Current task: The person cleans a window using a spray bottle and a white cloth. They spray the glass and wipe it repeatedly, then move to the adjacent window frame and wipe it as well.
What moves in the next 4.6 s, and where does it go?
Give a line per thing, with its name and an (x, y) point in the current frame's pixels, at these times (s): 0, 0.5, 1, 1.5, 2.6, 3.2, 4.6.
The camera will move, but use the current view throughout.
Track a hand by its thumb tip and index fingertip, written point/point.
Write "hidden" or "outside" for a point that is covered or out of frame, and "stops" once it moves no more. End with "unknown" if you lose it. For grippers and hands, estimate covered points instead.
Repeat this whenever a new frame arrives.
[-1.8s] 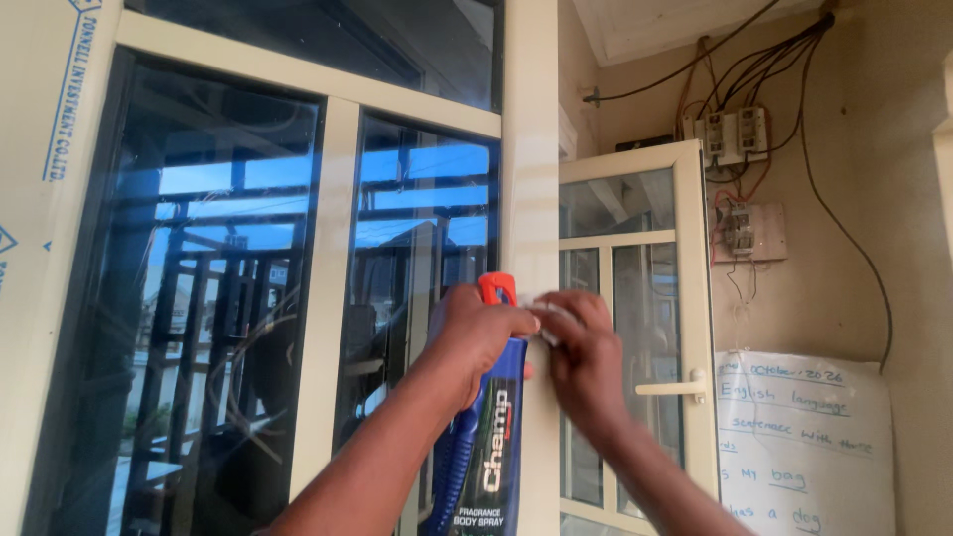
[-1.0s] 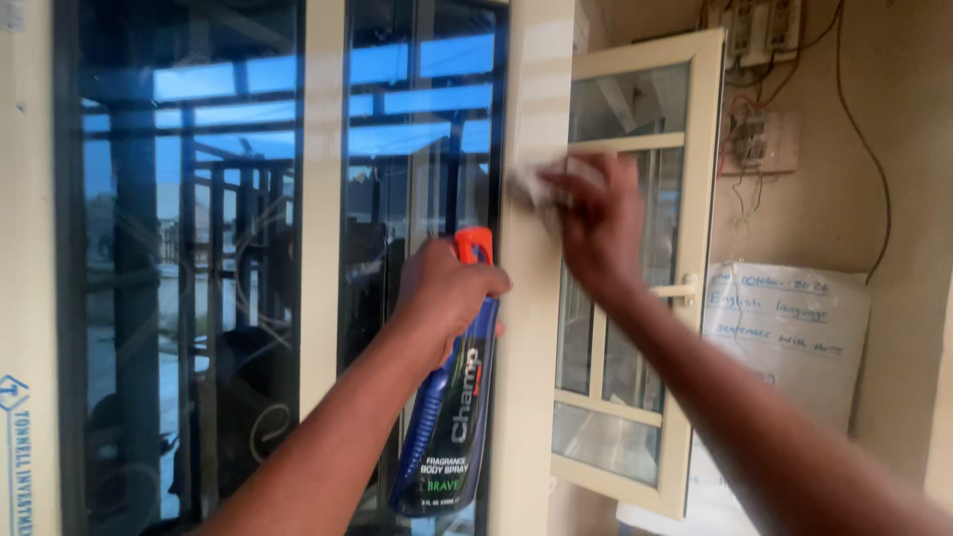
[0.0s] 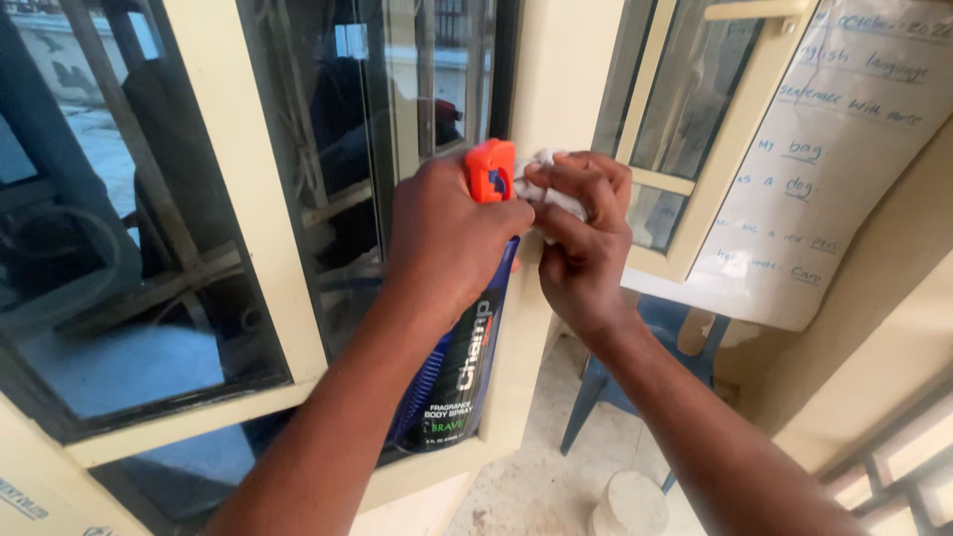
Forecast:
blue spray bottle with orange trigger: (466, 320) (468, 399) (465, 467) (463, 528) (455, 487) (399, 535) outside
white cloth: (551, 188) (535, 288) (523, 368) (531, 443) (509, 392) (478, 435) outside
left hand: (524, 205)/(500, 200) (519, 306)/(506, 303) (501, 385)/(488, 383) (487, 449)/(477, 448) (474, 410)/(467, 409) (414, 460)/(405, 454) outside
right hand: (559, 235)/(521, 206) (530, 316)/(513, 306) (503, 390)/(494, 389) (522, 474)/(493, 461) (512, 420)/(484, 398) (492, 466)/(467, 432) outside

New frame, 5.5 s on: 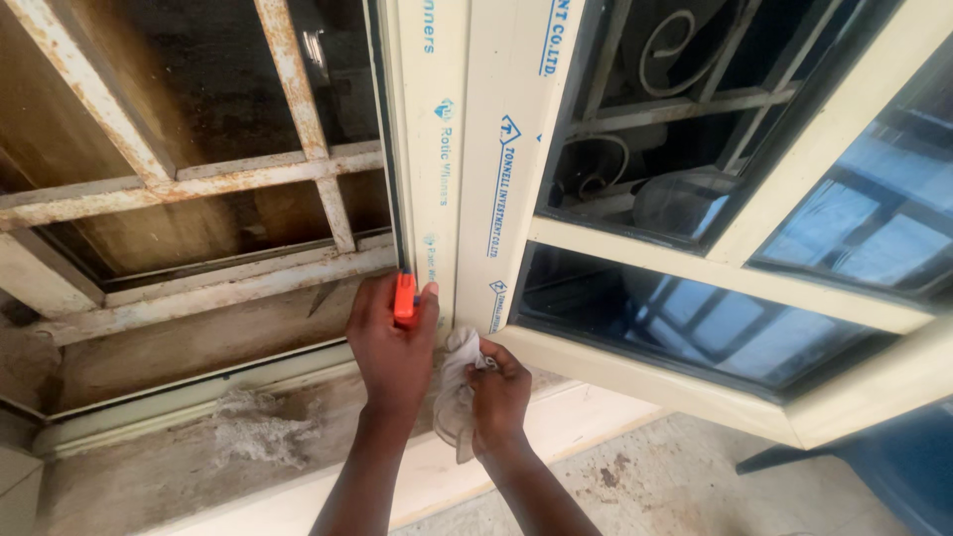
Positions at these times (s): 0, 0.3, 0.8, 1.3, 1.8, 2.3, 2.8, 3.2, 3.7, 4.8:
blue spray bottle with orange trigger: (404, 328) (407, 314) (412, 279) (412, 279) (412, 279) hidden hidden hidden hidden hidden
white cloth: (459, 384) (462, 368) (494, 331) (736, 231) outside outside outside outside outside hidden
left hand: (431, 293)/(412, 283) (429, 290)/(408, 271) (429, 216)/(412, 205) (722, 180)/(714, 157) (939, 164)/(933, 146) outside outside outside outside unknown
right hand: (471, 371)/(468, 340) (477, 354)/(488, 325) (515, 311)/(519, 282) (718, 246)/(771, 205) outside outside outside outside outside unknown

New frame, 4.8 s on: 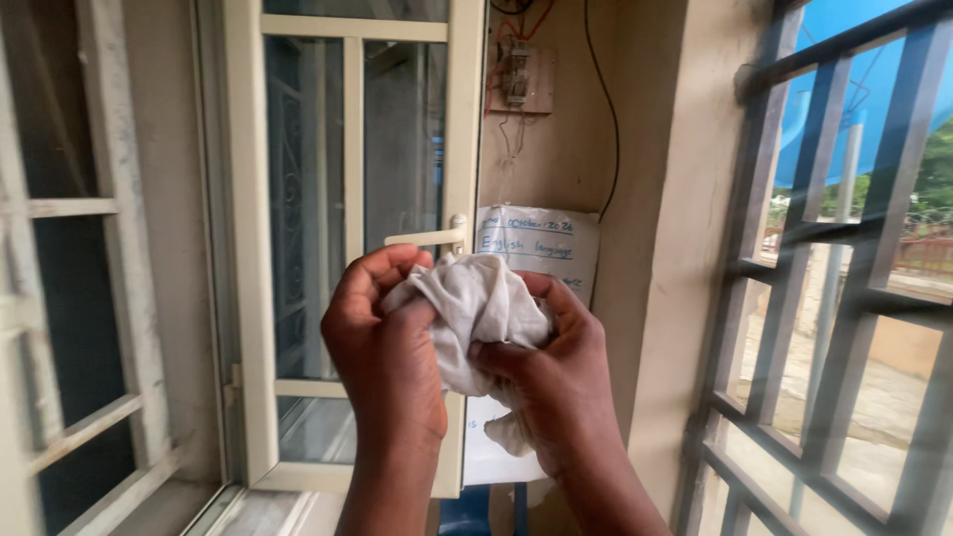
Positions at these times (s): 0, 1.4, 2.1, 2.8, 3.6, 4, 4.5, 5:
white cloth: (476, 325) (457, 231) (440, 175) (428, 146) (431, 96) (433, 28) (444, 89) (449, 104)
left hand: (429, 293)/(420, 255) (452, 241)/(448, 239) (445, 204)/(440, 201) (421, 182)/(422, 175) (428, 108)/(424, 98) (424, 51)/(425, 25) (418, 125)/(427, 85) (445, 157)/(430, 114)
right hand: (473, 352)/(495, 289) (469, 231)/(461, 215) (448, 170)/(437, 158) (438, 130)/(425, 124) (435, 102)/(423, 85) (435, 36)/(423, 26) (429, 78)/(424, 49) (442, 136)/(436, 97)

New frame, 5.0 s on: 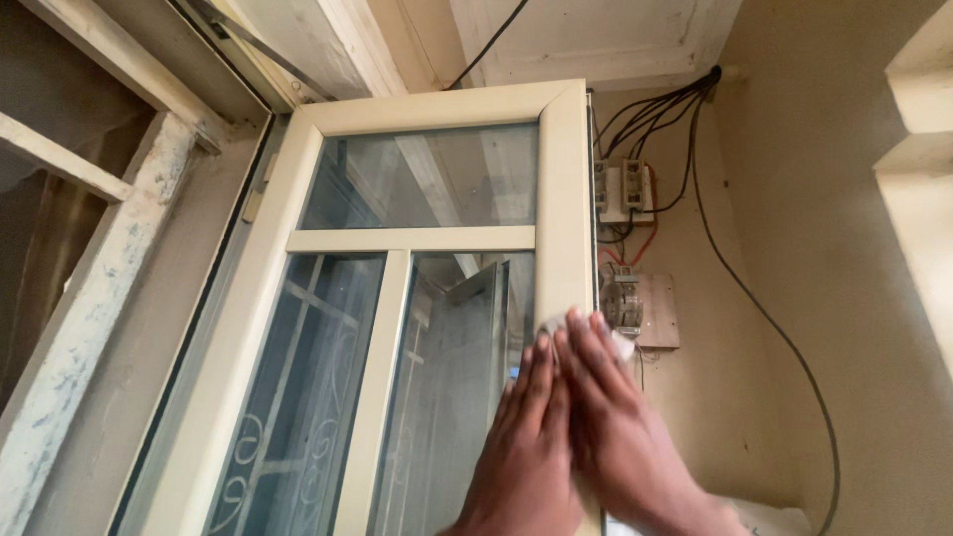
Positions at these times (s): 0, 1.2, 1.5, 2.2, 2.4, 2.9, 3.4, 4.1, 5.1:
white cloth: (584, 345) (493, 288) (492, 385) (486, 263) (478, 265) (460, 471) (514, 272) (495, 378) (517, 428)
left hand: (579, 432)/(550, 360) (404, 328)/(440, 276) (385, 435)/(424, 399) (410, 293)/(452, 265) (396, 308)/(442, 269) (398, 522)/(410, 493) (447, 301)/(481, 283) (421, 397)/(458, 376) (455, 450)/(488, 405)
right hand: (574, 400)/(564, 337) (451, 312)/(453, 262) (453, 447)/(444, 389) (487, 293)/(465, 262) (494, 309)/(460, 276) (464, 529)/(437, 504) (515, 300)/(504, 270) (456, 433)/(478, 375) (446, 503)/(499, 436)

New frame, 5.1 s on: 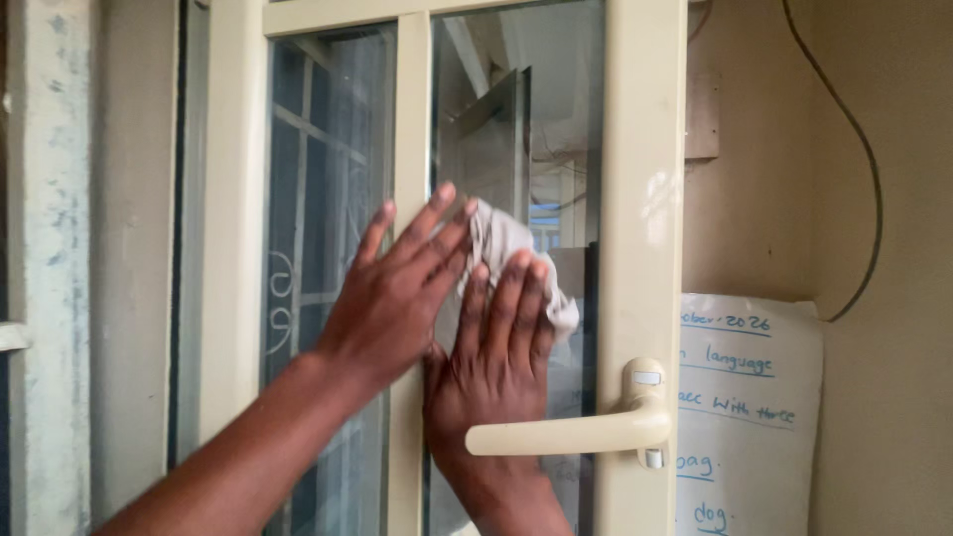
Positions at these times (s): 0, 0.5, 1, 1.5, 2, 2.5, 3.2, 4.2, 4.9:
white cloth: (514, 261) (536, 335) (496, 523) (484, 290) (488, 480) outside outside (392, 287) outside
left hand: (441, 290)/(478, 237) (472, 355)/(501, 320) outside/(462, 522) (431, 316)/(449, 261) (411, 495)/(445, 444) outside outside (324, 322)/(346, 284) outside
right hand: (431, 345)/(491, 269) (473, 419)/(526, 354) (452, 499)/(493, 429) (437, 369)/(459, 294) outside/(456, 486) outside outside (338, 355)/(358, 287) outside

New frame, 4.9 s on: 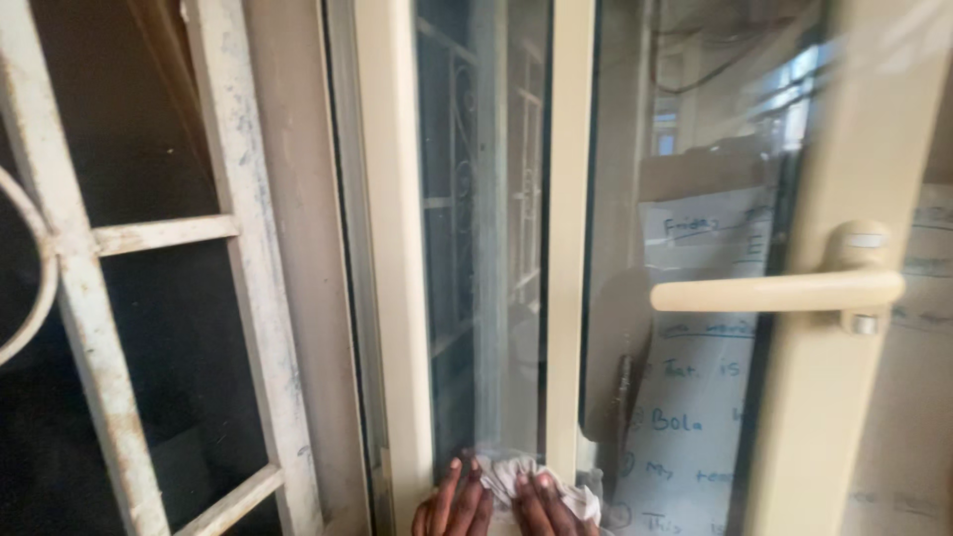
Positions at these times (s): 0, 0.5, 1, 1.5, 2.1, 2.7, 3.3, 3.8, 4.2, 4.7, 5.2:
white cloth: (529, 485) (609, 217) (574, 489) outside outside (552, 449) (543, 365) (520, 196) outside outside outside
left hand: (483, 493)/(481, 485) (567, 261)/(576, 220) (559, 513)/(566, 494) outside (562, 520)/(581, 506) (495, 421)/(495, 372) (516, 360)/(481, 330) (520, 191)/(446, 159) outside outside outside
right hand: (520, 496)/(514, 486) (601, 287)/(598, 229) (595, 530)/(590, 496) outside outside (693, 451)/(690, 428) (567, 438)/(587, 377) (547, 273)/(549, 192) (509, 60)/outside outside outside

